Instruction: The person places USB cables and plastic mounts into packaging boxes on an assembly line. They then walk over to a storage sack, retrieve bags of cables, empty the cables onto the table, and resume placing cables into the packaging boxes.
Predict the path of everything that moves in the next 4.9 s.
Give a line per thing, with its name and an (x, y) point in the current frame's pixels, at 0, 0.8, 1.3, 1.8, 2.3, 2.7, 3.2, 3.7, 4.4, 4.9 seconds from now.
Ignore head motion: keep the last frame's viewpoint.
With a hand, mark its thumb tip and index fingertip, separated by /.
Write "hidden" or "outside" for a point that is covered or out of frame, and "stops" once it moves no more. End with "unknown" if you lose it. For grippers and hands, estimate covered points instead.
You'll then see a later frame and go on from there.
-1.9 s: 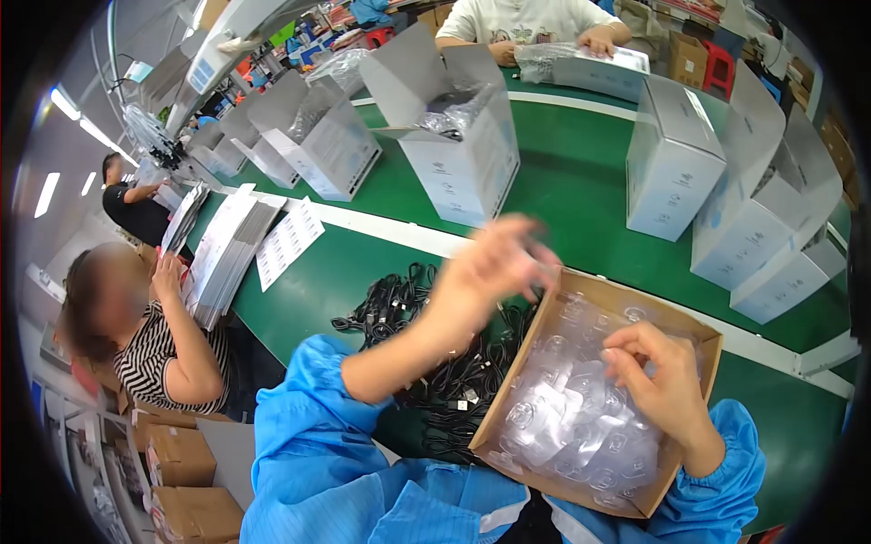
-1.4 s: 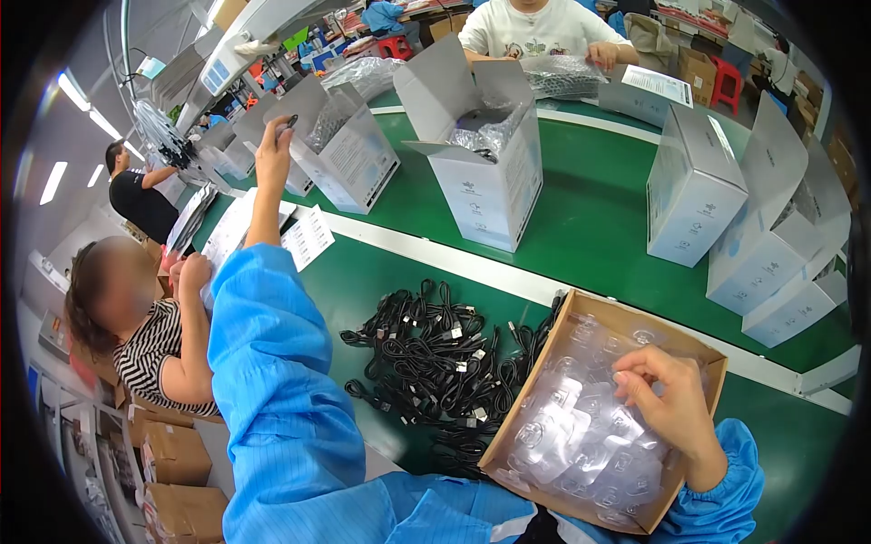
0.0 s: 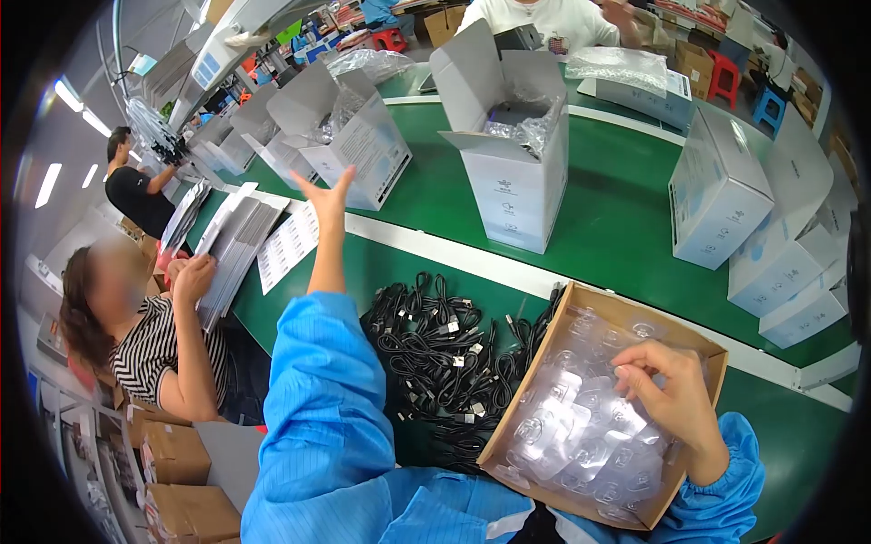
open white packaging box: (351, 143) (452, 159) (526, 168) stops
coiled black USB cable: hidden hidden (453, 285) (510, 288) (600, 296) (545, 272) (277, 298) (259, 332) (275, 122) hidden
clear plastic mount: hidden hidden hidden (596, 308) (587, 321) (534, 269) (279, 297) (262, 334) hidden hidden
left hand: (348, 168)/(289, 171) (484, 193)/(420, 160) (461, 289)/(460, 270) (519, 271)/(533, 252) (593, 325)/(599, 274) (549, 267)/(552, 233) (252, 289)/(269, 272) (238, 325)/(251, 310) (266, 134)/(269, 123) (305, 146)/(311, 142)
right hand: (626, 374)/(622, 368) (617, 390)/(618, 356) (618, 388)/(621, 342) (610, 320)/(625, 316) (610, 355)/(624, 366) (614, 360)/(626, 354) (628, 417)/(632, 394) (475, 517)/(444, 487) (380, 402)/(382, 371) (234, 392)/(262, 359)

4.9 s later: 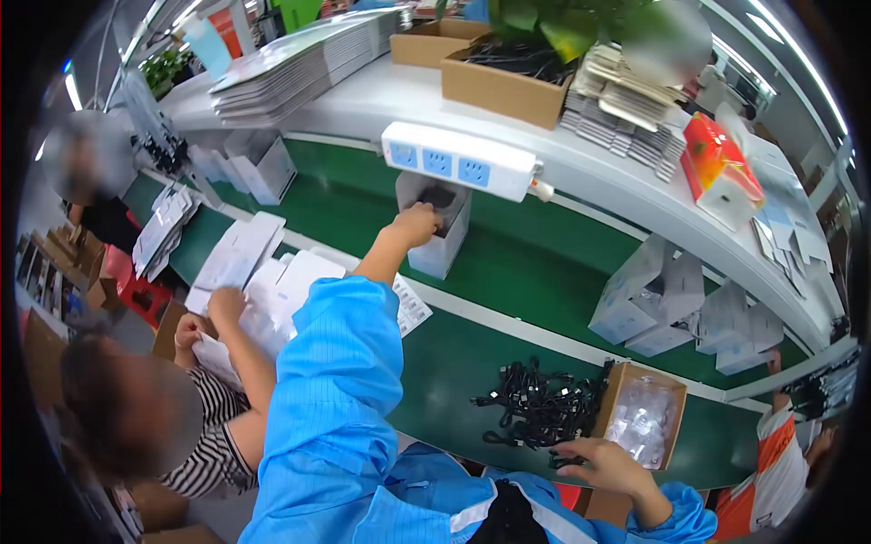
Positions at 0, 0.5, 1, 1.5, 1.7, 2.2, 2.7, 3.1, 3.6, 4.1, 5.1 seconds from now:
open white packaging box: (435, 228) (443, 231) (455, 238) (569, 272) (571, 279) hidden hidden hidden hidden hidden hidden
left hand: (434, 230)/(435, 225) (448, 256)/(446, 214) (460, 230)/(461, 228) (600, 267)/(602, 264) (613, 271)/(617, 265) (606, 539)/(622, 536) outside outside unknown
right hand: (560, 474)/(558, 450) (539, 466)/(543, 444) outside/(503, 533) outside outside outside outside unknown

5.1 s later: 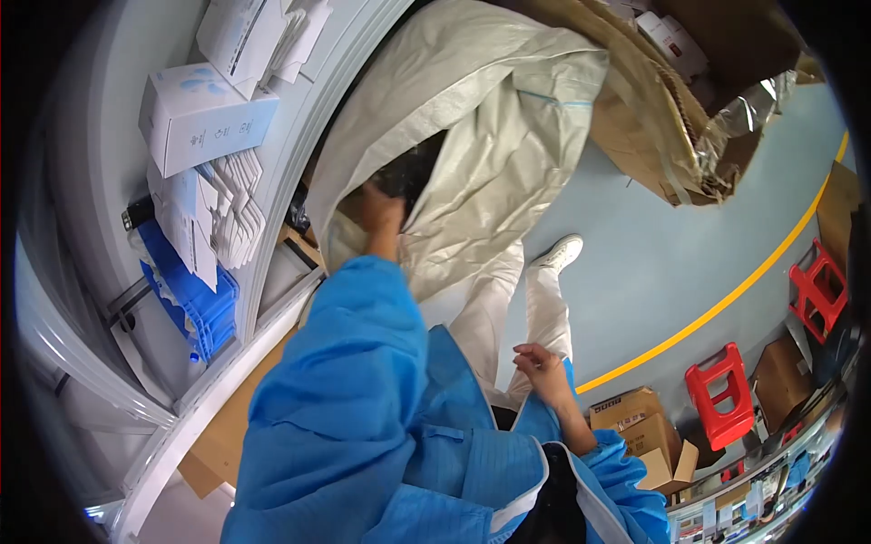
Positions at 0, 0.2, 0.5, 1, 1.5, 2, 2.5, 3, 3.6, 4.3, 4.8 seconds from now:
large woven sack: (456, 150) (461, 131) stops
clear bag of black cables: (403, 174) (392, 209) (482, 246) (583, 350) (543, 330) (543, 321) (552, 328) (557, 287) (575, 277) (549, 265) (573, 259)
clear bag of black cables: hidden hidden hidden hidden hidden hidden hidden (405, 210) (568, 359) (552, 326) (572, 329)
left hand: (405, 197)/(372, 185) (377, 206)/(362, 203) (434, 289)/(433, 233) (413, 134)/(416, 131) (386, 148)/(387, 147) (387, 152)/(389, 152) (397, 167)/(399, 167) (347, 270)/(354, 216) (447, 230)/(456, 212) (418, 173)/(421, 171) (372, 169)/(375, 166)
right hand: (520, 360)/(518, 352) (549, 332)/(548, 321) (567, 297)/(557, 261) (613, 360)/(596, 328) (573, 343)/(560, 315) (572, 335)/(561, 308) (579, 348)/(568, 323) (583, 301)/(571, 281) (599, 322)/(581, 298) (589, 264)/(570, 246) (616, 269)/(591, 245)

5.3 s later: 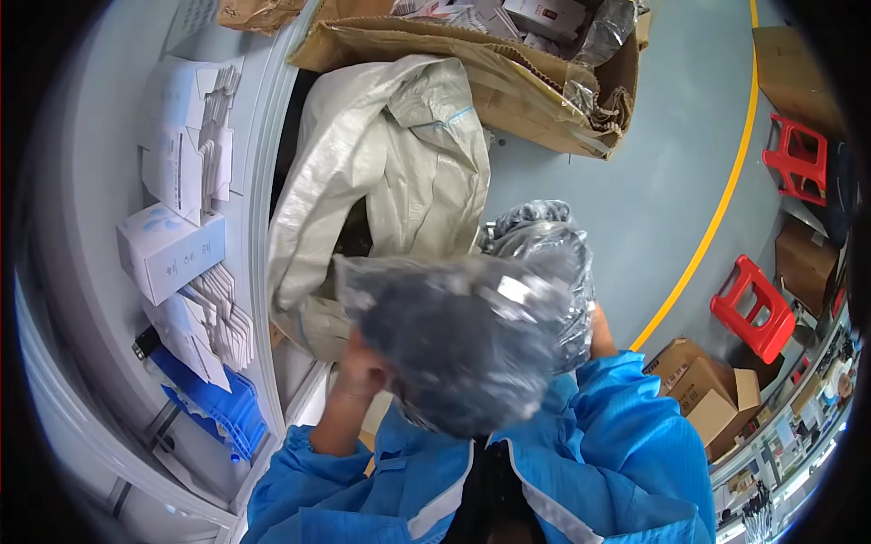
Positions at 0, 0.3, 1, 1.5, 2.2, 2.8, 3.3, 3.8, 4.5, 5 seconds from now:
clear bag of black cables: (531, 220) (505, 253) (505, 297) (493, 298) (526, 287) (718, 324) hidden hidden (835, 366) (838, 358)
clear bag of black cables: (555, 265) (516, 305) (511, 326) (501, 329) (539, 331) (708, 369) hidden hidden hidden (846, 349)
clear bag of black cables: (460, 340) (550, 395) (519, 366) (509, 367) (554, 398) (690, 435) hidden hidden hidden hidden
clear bag of black cables: hidden hidden hidden hidden (341, 247) (724, 423) (814, 408) (839, 368) hidden hidden
left hand: (390, 357)/(388, 293) (472, 404)/(489, 363) (362, 247)/(350, 249) (366, 224)/(347, 228) (341, 252)/(302, 220) (718, 456)/(737, 410) unknown
right hand: (607, 299)/(567, 280) (592, 298)/(546, 284) (510, 292)/(491, 291) (503, 291)/(487, 287) (561, 292)/(542, 275) (687, 426)/(683, 399) (784, 402)/(783, 381) (814, 372)/(810, 359) (836, 367)/(836, 357) unknown

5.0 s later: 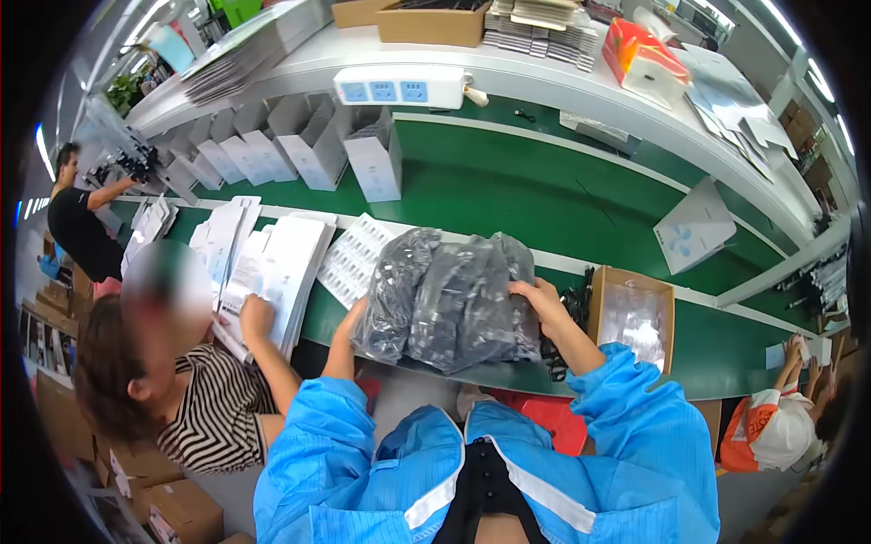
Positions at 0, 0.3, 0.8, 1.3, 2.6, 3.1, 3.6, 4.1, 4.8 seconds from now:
clear bag of black cables: (514, 299) (506, 295) (513, 293) (513, 293) (513, 293) (513, 293) (513, 293) (518, 291) (533, 311)
clear bag of black cables: (480, 306) (466, 293) stops
clear bag of black cables: (438, 306) (428, 282) (421, 284) stops
white sheet of labels: (355, 260) (355, 260) (355, 258) (333, 285) hidden hidden hidden hidden hidden
cardboard tray of clear plastic mounts: (631, 320) (631, 320) (631, 320) (631, 320) (626, 338) (647, 351) (640, 326) (638, 320) (652, 325)
pile of black USB cables: (569, 320) (569, 320) (569, 320) (569, 320) (569, 320) (569, 320) (569, 320) (569, 320) (595, 329)
left hand: (373, 288)/(385, 291) (369, 295)/(372, 290) (363, 301)/(366, 275) (355, 314)/(355, 288) (588, 344)/(595, 324) (584, 353)/(586, 331) (586, 342)/(587, 322) (556, 301)/(560, 284) (601, 334)/(603, 311)
right hand: (513, 287)/(512, 285) (500, 279)/(512, 267) (531, 285)/(529, 281) (527, 293)/(529, 285) (671, 317)/(674, 315) (697, 334)/(700, 324) (699, 331)/(702, 321) (691, 311)/(690, 295) (700, 314)/(702, 298)

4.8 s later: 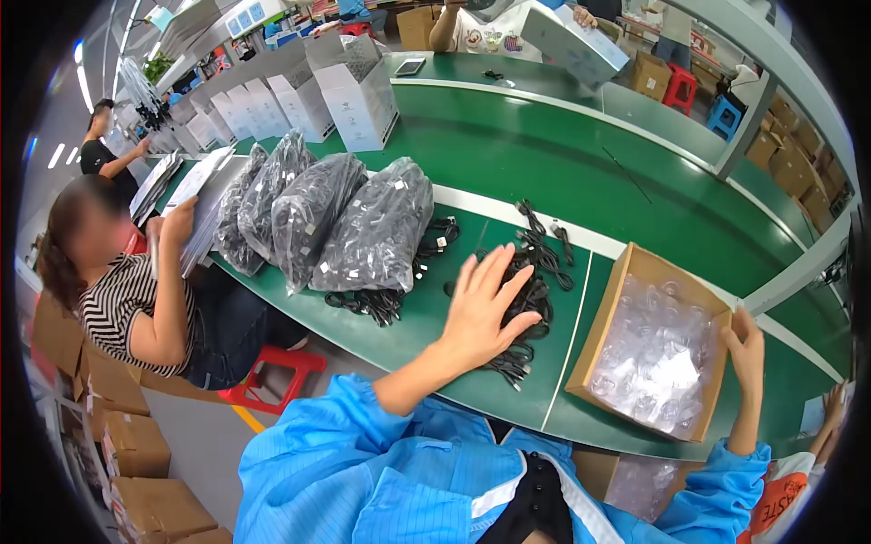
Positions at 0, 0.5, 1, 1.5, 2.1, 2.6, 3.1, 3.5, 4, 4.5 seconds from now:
clear bag of black cables: (377, 231) (377, 228) (374, 232) (412, 242) (414, 223) (428, 228) (459, 257) (472, 273) (459, 281) (450, 283)
cardboard tray of clear plastic mounts: (653, 343) (577, 318) stops
pile of black USB cables: (514, 302) (491, 300) stops
left hand: (523, 313)/(522, 264) (383, 224)/(375, 215) (387, 197)/(379, 192) (419, 214)/(416, 197) (337, 208)/(358, 176) (403, 170)/(404, 170) (506, 318)/(509, 313) (450, 255)/(450, 223) (467, 221)/(473, 201) (416, 274)/(408, 226)
right hand: (732, 327)/(738, 301) (392, 221)/(393, 198) (392, 191)/(402, 182) (429, 234)/(436, 227) (524, 229)/(506, 184) (496, 201)/(490, 202) (533, 208)/(526, 212) (530, 208)/(520, 200) (481, 226)/(461, 204) (513, 256)/(511, 242)

